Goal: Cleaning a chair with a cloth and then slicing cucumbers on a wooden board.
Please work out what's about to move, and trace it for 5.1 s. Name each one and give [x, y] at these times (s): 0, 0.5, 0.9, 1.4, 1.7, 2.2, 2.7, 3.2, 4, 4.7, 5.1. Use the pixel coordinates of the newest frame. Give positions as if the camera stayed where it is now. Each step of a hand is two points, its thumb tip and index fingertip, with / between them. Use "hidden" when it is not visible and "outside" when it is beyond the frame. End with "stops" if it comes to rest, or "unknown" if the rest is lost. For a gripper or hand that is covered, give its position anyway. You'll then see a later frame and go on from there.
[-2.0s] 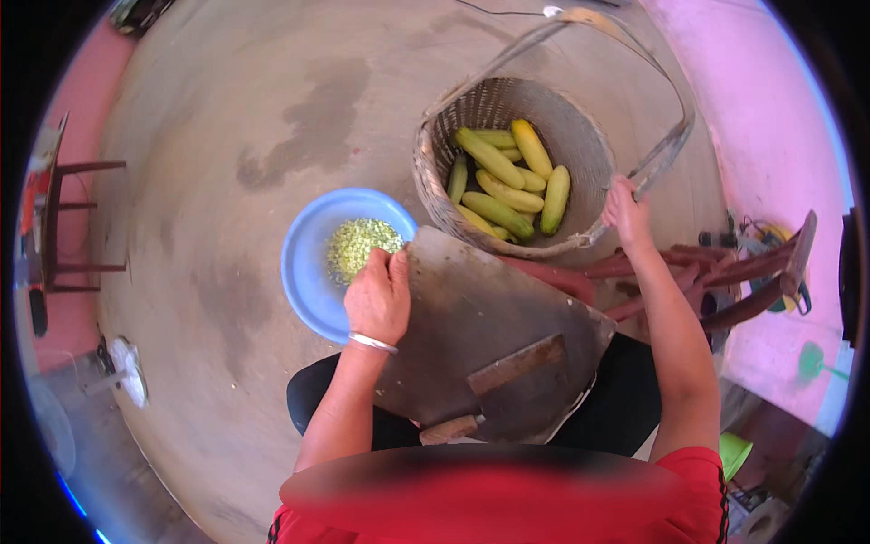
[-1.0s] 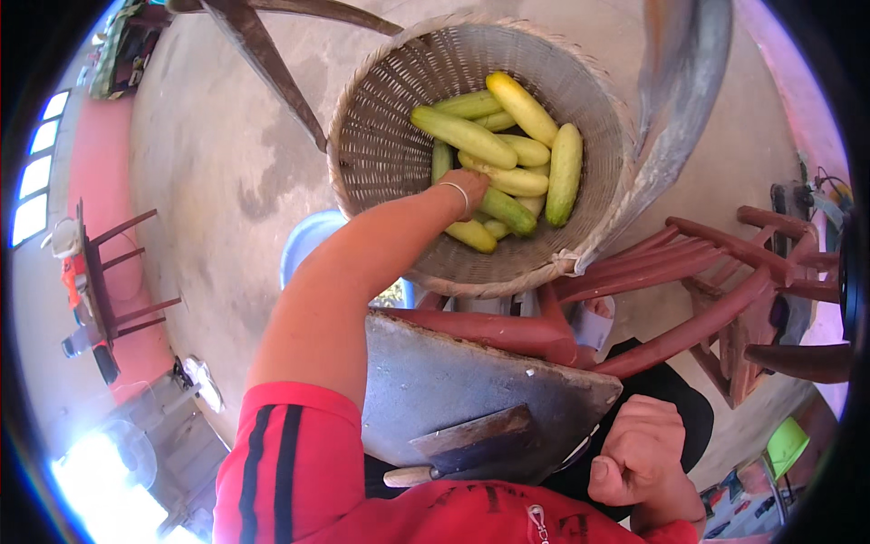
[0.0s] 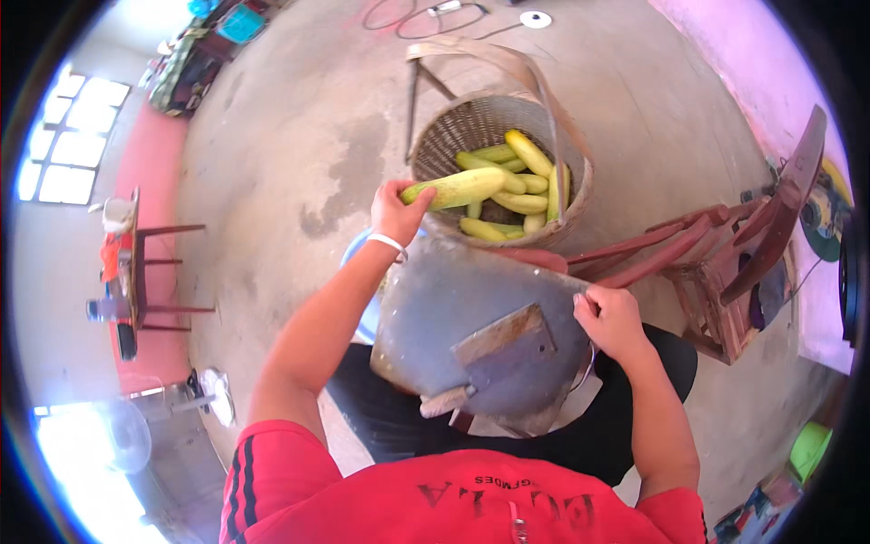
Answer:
pale green cucumber: [455, 189] [427, 300] [456, 303] [465, 326] [474, 335] stops
cleaver with wooden handle: [498, 356] [498, 356] [509, 337] [540, 376] [545, 336] [524, 334] [516, 342] [513, 329] [500, 328] [488, 343] [487, 323]
left hand: [434, 194]/[414, 190] [404, 341]/[397, 339] [437, 359]/[414, 336] [438, 376]/[416, 352] [447, 383]/[430, 355] [460, 383]/[441, 354] stops
right hand: [578, 299]/[596, 311] [474, 379]/[490, 405] [482, 357]/[493, 386] [562, 402]/[557, 416] [552, 387]/[557, 376] [538, 384]/[549, 372] [537, 388]/[551, 386] [532, 370]/[548, 372] [522, 368]/[539, 374] [513, 390]/[532, 394] [510, 367]/[527, 369]

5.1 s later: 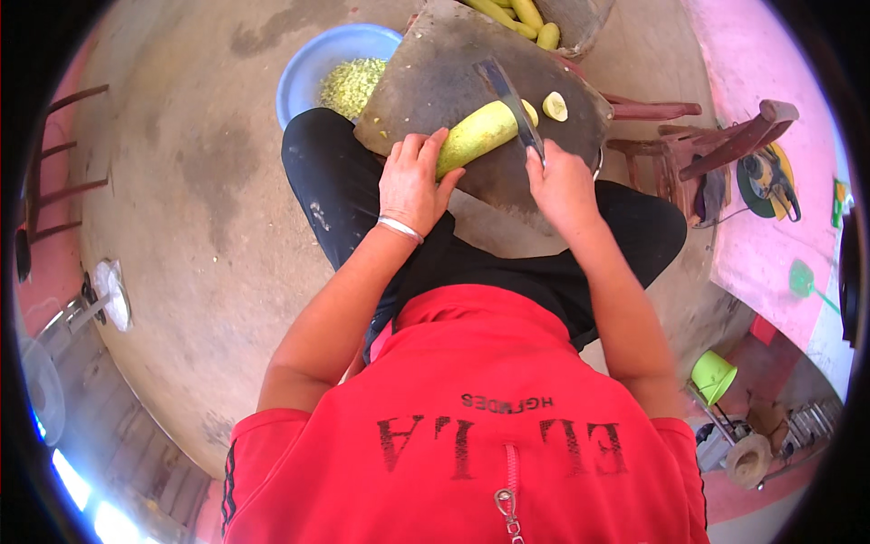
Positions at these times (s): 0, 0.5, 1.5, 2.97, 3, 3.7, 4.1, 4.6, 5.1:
pale green cucumber: [477, 133] [468, 136] [470, 126] [460, 127] stops
cleaver with wooden handle: [513, 103] [540, 99] [536, 91] [505, 103] [504, 102] [493, 101] [502, 114] [486, 101] [481, 102]
left hand: [458, 171]/[445, 132] [449, 170]/[431, 137] [453, 154]/[439, 123] stops
right hand: [531, 154]/[544, 162] [562, 154]/[571, 170] [554, 148]/[565, 164] [529, 158]/[544, 170] [527, 156]/[542, 168] [515, 148]/[529, 157] [528, 167]/[542, 176] [506, 150]/[521, 158] unknown

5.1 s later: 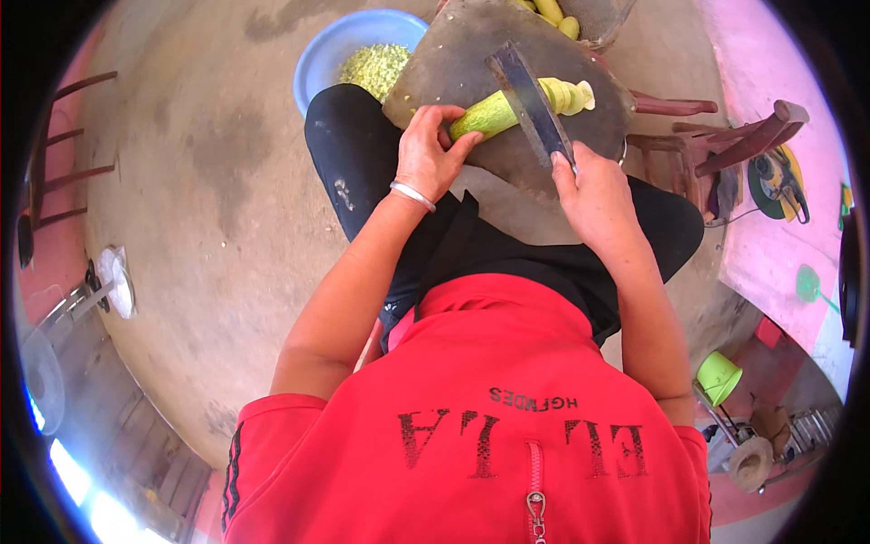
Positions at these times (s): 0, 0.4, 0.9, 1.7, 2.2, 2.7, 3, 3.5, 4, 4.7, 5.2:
pale green cucumber: [485, 117] [481, 117] [480, 120] [476, 121] stops
cleaver with wooden handle: [509, 88] [505, 88] [519, 98] [508, 99] [487, 94] [496, 95] [506, 92] [515, 90] [489, 101] [488, 96] [497, 95]

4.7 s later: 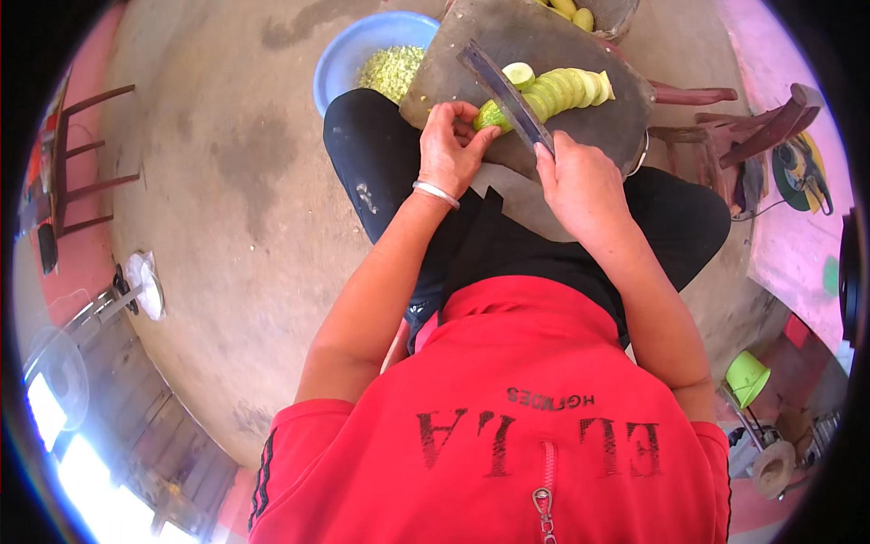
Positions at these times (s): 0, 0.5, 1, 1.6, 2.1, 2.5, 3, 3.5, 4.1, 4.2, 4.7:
pale green cucumber: [492, 117] [491, 120] [491, 119] [488, 121] [489, 121] [491, 120] [489, 125] [496, 126] [498, 125] [501, 129] [452, 115]
cleaver with wooden handle: [504, 95] [514, 94] [525, 91] [500, 106] [513, 95] [521, 93] [499, 127] [536, 120] [580, 125] [580, 128] [601, 137]
left hand: [493, 131]/[470, 114] [489, 130]/[469, 113] [490, 129]/[469, 114] [490, 132]/[469, 118] [489, 129]/[472, 114] [493, 129]/[473, 117] [495, 139]/[473, 118] [491, 139]/[473, 112] [487, 138]/[472, 108] [490, 139]/[474, 109] [482, 114]/[475, 74]
right hand: [539, 151]/[556, 161] [542, 138]/[555, 149] [555, 144]/[562, 154] [535, 156]/[550, 165] [539, 149]/[548, 155] [548, 148]/[555, 156] [536, 176]/[532, 152] [559, 179]/[560, 157] [591, 173]/[584, 176] [593, 173]/[587, 180] [609, 172]/[610, 200]

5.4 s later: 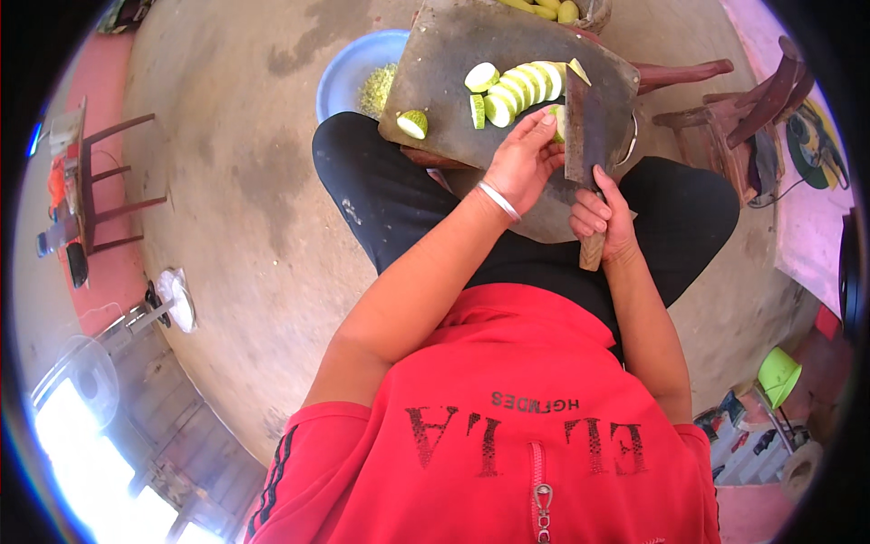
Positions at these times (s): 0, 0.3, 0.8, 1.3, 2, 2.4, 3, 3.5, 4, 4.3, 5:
pale green cucumber: [412, 124] [412, 124] [426, 121] [451, 130] [447, 127] [445, 132] [451, 128] [455, 124] [461, 127] [467, 131] [459, 130]
cleaver with wooden handle: [580, 129] [629, 146] [595, 151] [498, 140] [485, 134] [451, 127] [534, 151] [520, 141] [511, 147] [505, 142] [469, 138]
round cucumber slice: [556, 122] [597, 129] [567, 129] stops
left hand: [549, 116]/[562, 112] [606, 148]/[590, 120] [437, 124]/[418, 102] [460, 140]/[437, 126] [461, 134]/[438, 127] [452, 139]/[432, 128] [488, 139]/[457, 117] [465, 126]/[449, 111] [470, 140]/[455, 113] [476, 145]/[460, 119] [462, 145]/[456, 134]
right hand: [600, 168]/[609, 204] [635, 177]/[637, 209] [605, 194]/[604, 214] [532, 191]/[546, 195] [521, 178]/[535, 181] [487, 174]/[500, 176] [555, 211]/[556, 206] [548, 191]/[553, 195] [540, 195]/[547, 195] [535, 196]/[542, 188] [510, 198]/[516, 171]

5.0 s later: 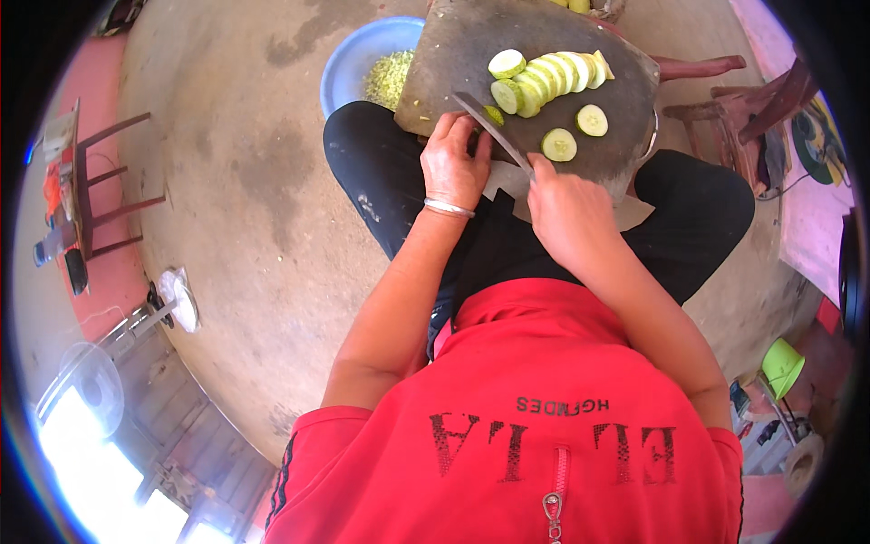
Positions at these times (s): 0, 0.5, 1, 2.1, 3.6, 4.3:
cleaver with wooden handle: [491, 128] [495, 132] [498, 117] [496, 108] [491, 114] [473, 106]
right hand: [534, 191]/[539, 163] [541, 194]/[546, 176] [534, 168]/[543, 163] [537, 153]/[549, 154] [539, 157]/[553, 160] [518, 152]/[536, 157]

